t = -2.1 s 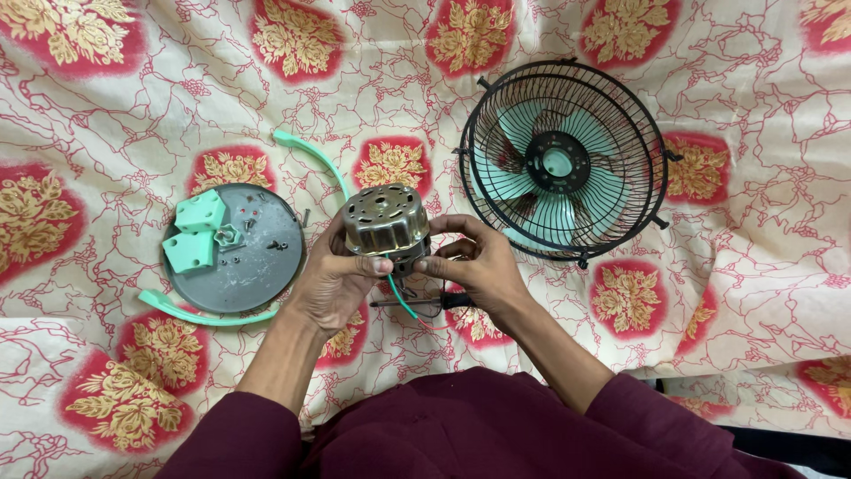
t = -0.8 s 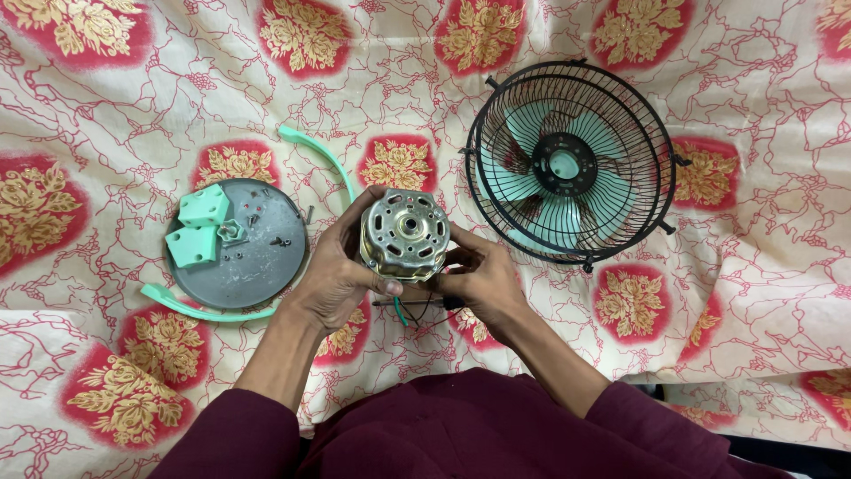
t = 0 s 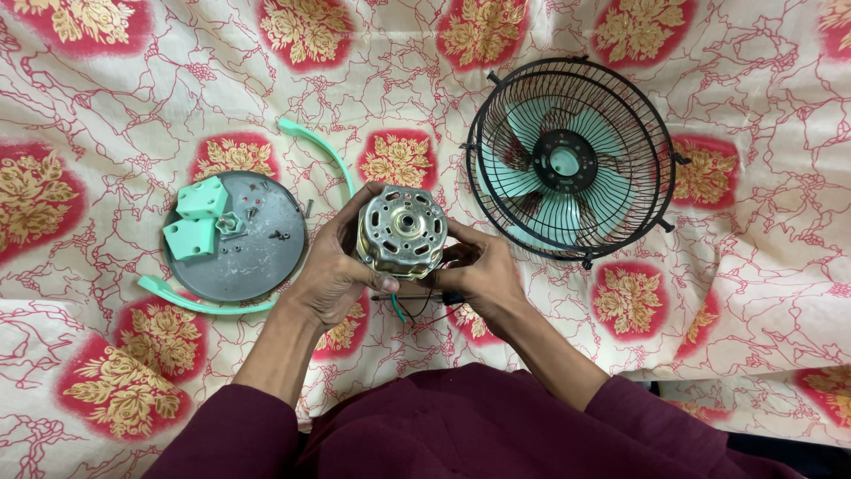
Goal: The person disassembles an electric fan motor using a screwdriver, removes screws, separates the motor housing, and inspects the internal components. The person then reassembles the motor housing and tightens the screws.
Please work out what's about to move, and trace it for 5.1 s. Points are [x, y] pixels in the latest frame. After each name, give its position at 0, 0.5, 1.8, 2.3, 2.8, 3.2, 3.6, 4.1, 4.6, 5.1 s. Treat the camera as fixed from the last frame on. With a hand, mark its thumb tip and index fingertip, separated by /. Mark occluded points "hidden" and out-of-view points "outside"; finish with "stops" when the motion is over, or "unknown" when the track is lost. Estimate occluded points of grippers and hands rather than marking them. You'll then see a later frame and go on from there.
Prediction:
black-handled screwdriver: [448, 298] [448, 298] [448, 298] [448, 298] [448, 298] [455, 296] [493, 298] [508, 272] [504, 270] [500, 272]
left hand: [390, 290]/[387, 188] [394, 287]/[387, 189] [400, 282]/[404, 186] [240, 240]/[241, 213] [292, 235]/[289, 218] [334, 250]/[334, 202] [380, 268]/[382, 205] [389, 264]/[388, 204] [391, 265]/[388, 204] [388, 263]/[397, 206]
right hand: [429, 278]/[428, 222] [423, 280]/[424, 231] [426, 277]/[431, 216] [444, 274]/[448, 220] [456, 273]/[457, 230] [479, 325]/[462, 283] [505, 314]/[495, 292] [526, 290]/[514, 267] stops

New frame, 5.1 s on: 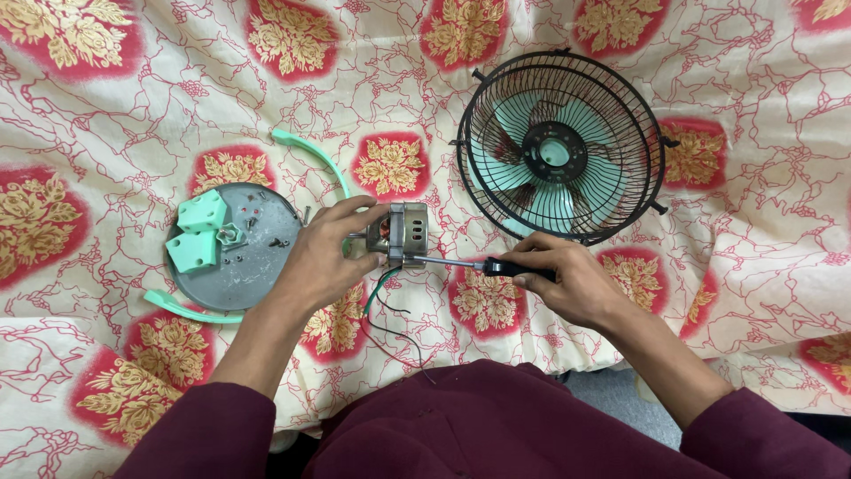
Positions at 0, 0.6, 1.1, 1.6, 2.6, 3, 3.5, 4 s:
right hand: [516, 281]/[502, 260] [516, 304]/[515, 283] [509, 304]/[518, 271] [495, 306]/[506, 268] [507, 268]/[508, 273] [498, 295]/[506, 271] [503, 270]/[499, 273] [501, 294]/[504, 277]

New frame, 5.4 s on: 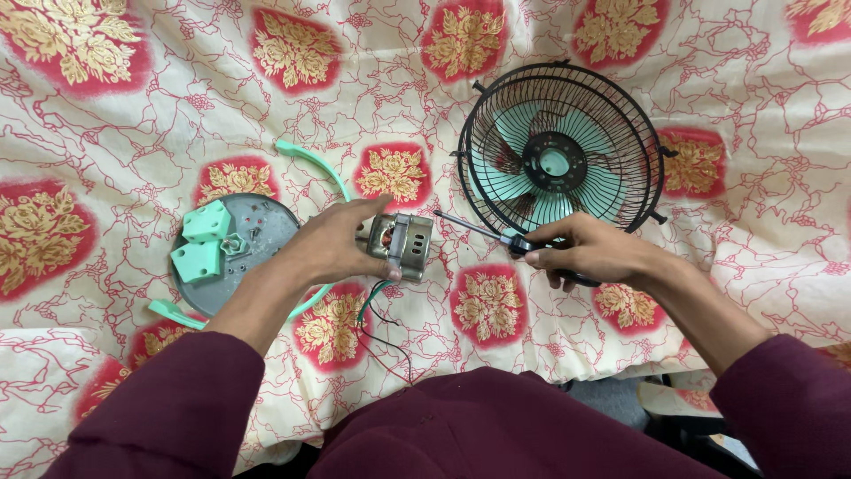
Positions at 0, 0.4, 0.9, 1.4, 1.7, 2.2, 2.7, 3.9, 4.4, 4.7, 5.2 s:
metal fan motor with wires: [399, 245] [399, 261] stops
black-handled screwdriver: [516, 245] [499, 257] [494, 270] [491, 271] [491, 267] [490, 271] [488, 276] [489, 268] [491, 275] [488, 269] [492, 264]
left hand: [392, 280]/[387, 197] [389, 302]/[394, 225] [390, 304]/[386, 234] [391, 308]/[387, 236] [390, 306]/[386, 236] [392, 308]/[388, 237] stops
right hand: [528, 260]/[523, 265] [512, 271]/[503, 255] [508, 288]/[501, 269] [506, 286]/[497, 266] [515, 291]/[501, 261] [495, 272]/[493, 270] [493, 274]/[498, 291] [497, 277]/[498, 271] [499, 297]/[502, 272] [497, 275]/[494, 271] [496, 283]/[502, 263]

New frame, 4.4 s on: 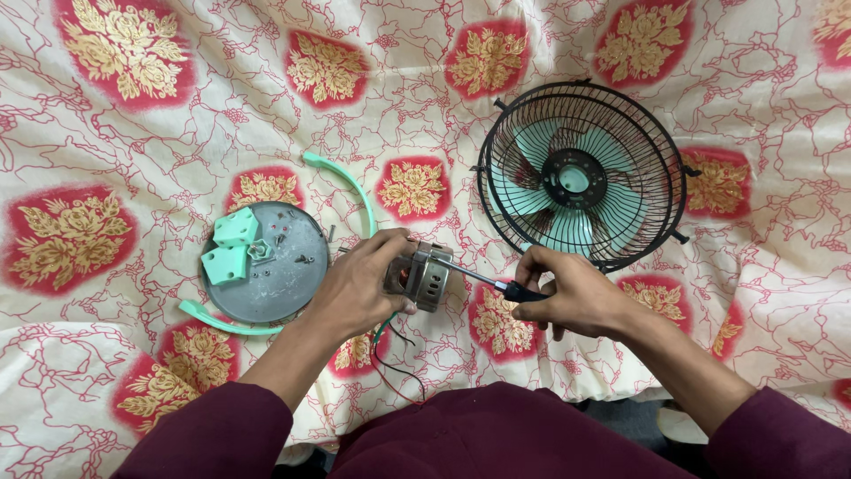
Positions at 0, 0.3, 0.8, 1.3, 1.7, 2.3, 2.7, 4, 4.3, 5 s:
black-handled screwdriver: [511, 290] [509, 284] [512, 280] [508, 283] [508, 284] [520, 296] [528, 287] [519, 283] [512, 285] [506, 272]
left hand: [417, 320]/[412, 253] [421, 319]/[413, 249] [418, 319]/[411, 254] [416, 319]/[408, 261] [412, 320]/[410, 258] [403, 321]/[403, 264] [410, 324]/[398, 244] [410, 307]/[408, 231] [409, 307]/[408, 230] [406, 317]/[408, 243]
right hand: [519, 313]/[522, 288] [517, 291]/[514, 286] [516, 299]/[522, 279] [511, 297]/[515, 285] [507, 298]/[518, 290] [520, 309]/[526, 304] [521, 287]/[523, 290] [512, 284]/[515, 285] [513, 303]/[509, 287] [511, 283]/[504, 273]

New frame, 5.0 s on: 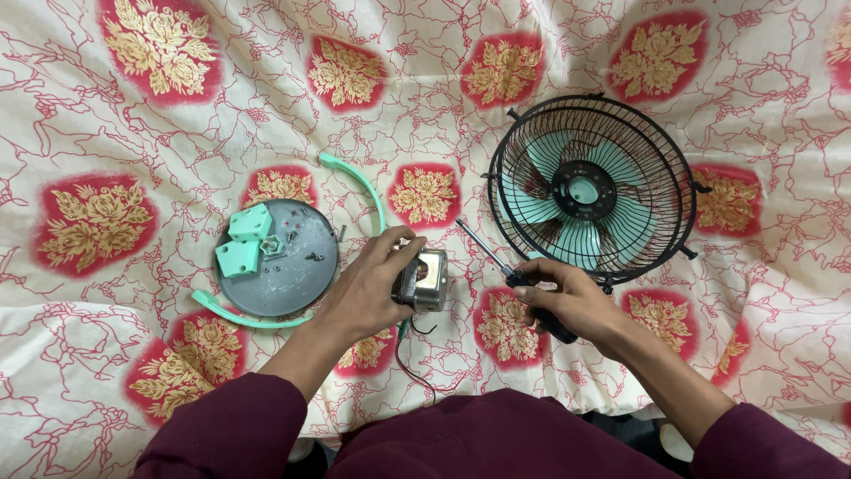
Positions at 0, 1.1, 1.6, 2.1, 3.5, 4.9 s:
black-handled screwdriver: [516, 279] [511, 275] [512, 264] [505, 263] [507, 276] [502, 285]
right hand: [520, 291]/[513, 281] [521, 293]/[519, 269] [528, 281]/[516, 259] [521, 280]/[507, 254] [502, 293]/[508, 257] [501, 298]/[511, 287]

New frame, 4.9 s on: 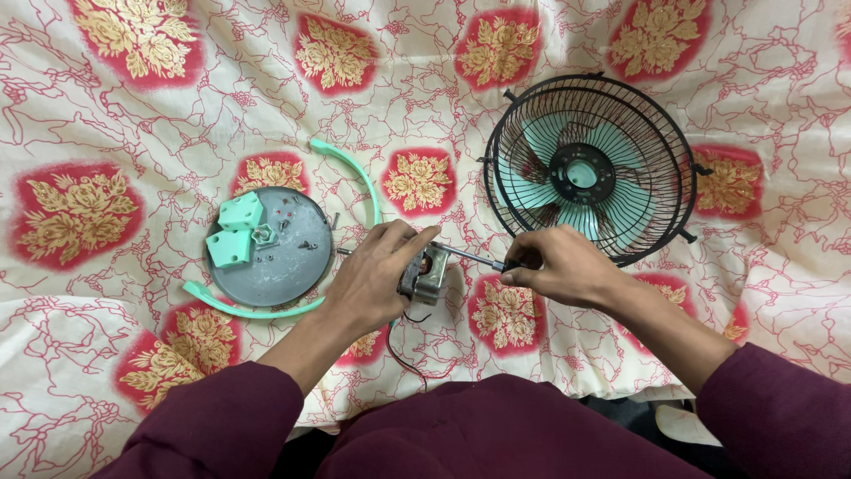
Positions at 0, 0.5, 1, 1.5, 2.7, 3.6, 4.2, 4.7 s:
black-handled screwdriver: [505, 267] [508, 267] [503, 262] [515, 275] [519, 275] [509, 271] [516, 273] [548, 269]
left hand: [410, 301]/[435, 229] [397, 298]/[433, 231] [412, 301]/[435, 233] [409, 302]/[436, 238] [396, 295]/[440, 240] [396, 292]/[456, 238] [398, 288]/[458, 240] [400, 303]/[431, 221]
right hand: [505, 281]/[514, 270] [499, 290]/[516, 254] [502, 259]/[500, 262] [501, 288]/[505, 296] [503, 263]/[496, 292] [508, 271]/[513, 279] [510, 261]/[520, 288] [540, 267]/[540, 290]

